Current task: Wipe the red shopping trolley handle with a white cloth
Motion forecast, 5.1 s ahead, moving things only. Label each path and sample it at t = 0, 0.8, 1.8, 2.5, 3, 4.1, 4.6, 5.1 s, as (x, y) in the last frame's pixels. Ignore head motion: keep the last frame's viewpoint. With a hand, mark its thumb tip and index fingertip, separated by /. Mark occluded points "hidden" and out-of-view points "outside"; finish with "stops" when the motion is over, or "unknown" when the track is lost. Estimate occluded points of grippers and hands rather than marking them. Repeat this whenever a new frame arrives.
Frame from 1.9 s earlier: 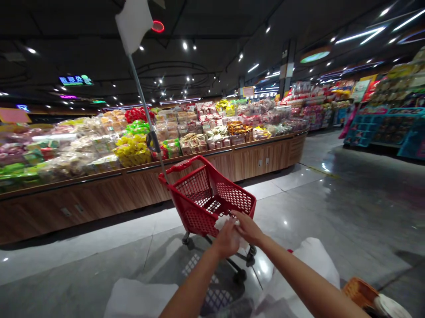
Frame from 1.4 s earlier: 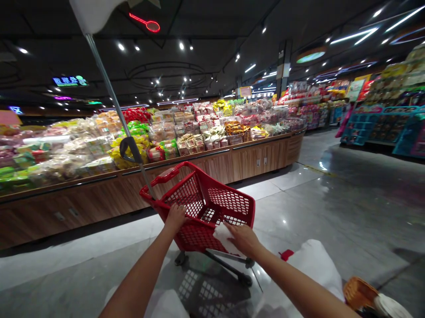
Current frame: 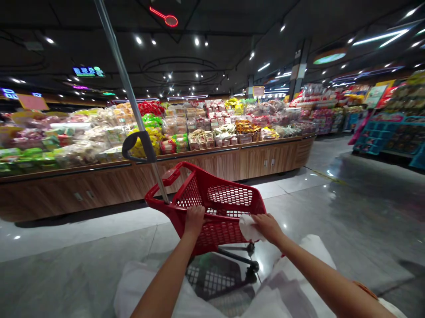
red shopping trolley: (211, 209) (223, 209) (239, 202) (240, 194) (222, 195) (219, 193) stops
white cloth: (251, 227) (229, 217) (226, 206) (238, 203) (239, 201) (235, 188) (234, 188) (239, 186)
left hand: (206, 216)/(204, 213) (177, 193)/(178, 193) (209, 187)/(201, 194) (233, 190)/(221, 183) (204, 181)/(201, 171) (204, 189)/(202, 198) (212, 192)/(212, 199) (213, 191)/(214, 198)
right hand: (251, 222)/(248, 217) (226, 214)/(224, 208) (222, 202)/(216, 195) (235, 202)/(228, 195) (235, 189)/(233, 192) (226, 188)/(221, 181) (226, 192)/(220, 184) (231, 192)/(224, 183)

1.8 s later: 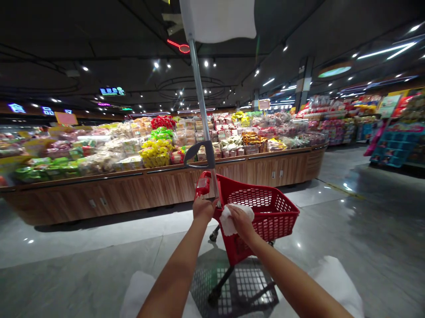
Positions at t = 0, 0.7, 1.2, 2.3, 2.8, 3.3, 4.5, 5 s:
red shopping trolley: (247, 215) (248, 206) (230, 207) (227, 205) (226, 203) (226, 201) (225, 200) (226, 197)
white cloth: (234, 218) (247, 216) (247, 213) (244, 200) (242, 200) (248, 199) stops
left hand: (217, 198)/(209, 205) (241, 202)/(229, 195) (213, 192)/(210, 182) (213, 200)/(211, 209) (220, 203)/(220, 210) (222, 203)/(222, 209) (229, 202)/(228, 206) (240, 205)/(234, 197)
right hand: (230, 214)/(224, 207) (244, 215)/(236, 207) (243, 201)/(241, 204) (234, 200)/(229, 192) (234, 204)/(229, 195) (239, 203)/(232, 195) stops

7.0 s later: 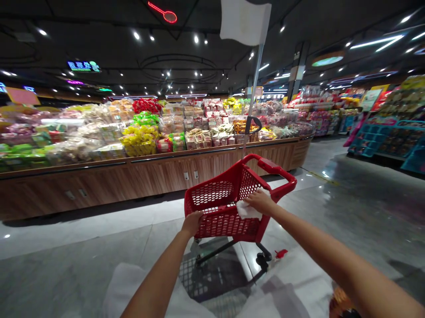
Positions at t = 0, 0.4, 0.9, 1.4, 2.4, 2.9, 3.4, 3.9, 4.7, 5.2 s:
white cloth: (250, 206) (252, 205) (247, 210) (219, 217) (222, 213) (238, 208) (230, 213) (221, 217) (240, 206) (230, 214)
left hand: (205, 214)/(204, 218) (207, 215)/(205, 218) (199, 219)/(199, 223) (201, 220)/(202, 222) (198, 220)/(198, 222) (203, 223)/(202, 224) stops
right hand: (250, 203)/(245, 201) (247, 206)/(243, 202) (248, 205)/(241, 204) (216, 219)/(209, 212) (213, 219)/(213, 214) (229, 213)/(230, 208) (225, 215)/(223, 213) (214, 218)/(213, 217) (222, 216)/(217, 214) (223, 217)/(222, 212)

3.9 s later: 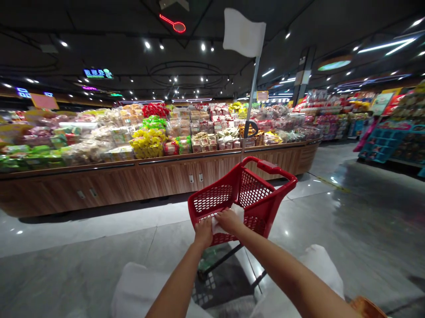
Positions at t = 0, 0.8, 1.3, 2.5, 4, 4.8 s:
red shopping trolley: (236, 202) (236, 204) (237, 205) (237, 208) (246, 206) (240, 200)
white cloth: (227, 219) (246, 209) (236, 217) (258, 207) (219, 228) (258, 221)
left hand: (208, 228)/(212, 221) (208, 225)/(211, 221) (208, 227)/(212, 221) (205, 226)/(210, 221) (202, 232)/(206, 221) (224, 232)/(223, 217)
right hand: (220, 221)/(219, 219) (228, 218)/(223, 216) (229, 220)/(228, 215) (252, 210)/(250, 208) (211, 234)/(206, 230) (247, 229)/(244, 225)

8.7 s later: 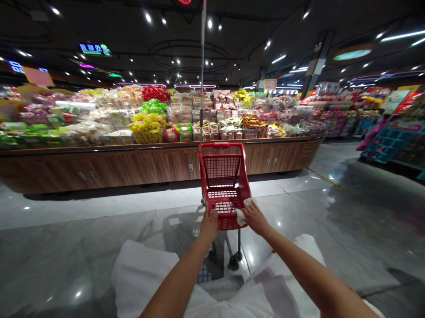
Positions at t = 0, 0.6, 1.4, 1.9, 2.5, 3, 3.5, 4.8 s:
red shopping trolley: (224, 188) (223, 188) (227, 190) (224, 191) (213, 192) (208, 197) (206, 199) (217, 200)
white cloth: (244, 213) (243, 212) (252, 217) (247, 224) (253, 211) (219, 204) (244, 213) (222, 205)
right hand: (244, 216)/(239, 211) (242, 217)/(237, 212) (248, 223)/(242, 217) (238, 229)/(236, 216) (252, 216)/(245, 208) (210, 204)/(208, 198) (247, 212)/(243, 206) (216, 203)/(213, 195)

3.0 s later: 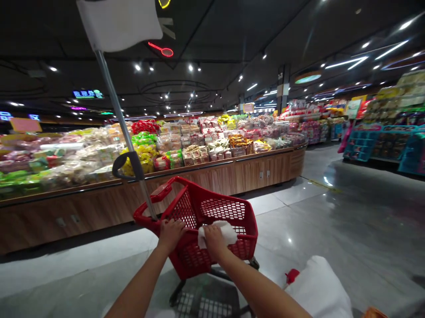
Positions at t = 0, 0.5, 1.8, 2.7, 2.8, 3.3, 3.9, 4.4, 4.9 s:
red shopping trolley: (205, 228) (203, 231) (214, 230) stops
white cloth: (218, 234) (246, 241) (220, 235) (234, 238) (249, 239) (220, 233) (250, 237) (230, 237) (249, 235)
left hand: (185, 228)/(183, 231) (190, 231)/(185, 233) (203, 228)/(200, 230) (200, 229)/(199, 231) (199, 229)/(198, 231) (201, 228)/(200, 230) (201, 227)/(199, 230) (205, 227)/(202, 230) (206, 225)/(204, 228)
right hand: (208, 236)/(205, 230) (249, 240)/(243, 233) (214, 235)/(210, 226) (231, 237)/(226, 230) (248, 237)/(243, 231) (214, 235)/(211, 226) (251, 235)/(249, 228) (230, 234)/(225, 228) (245, 235)/(239, 225)

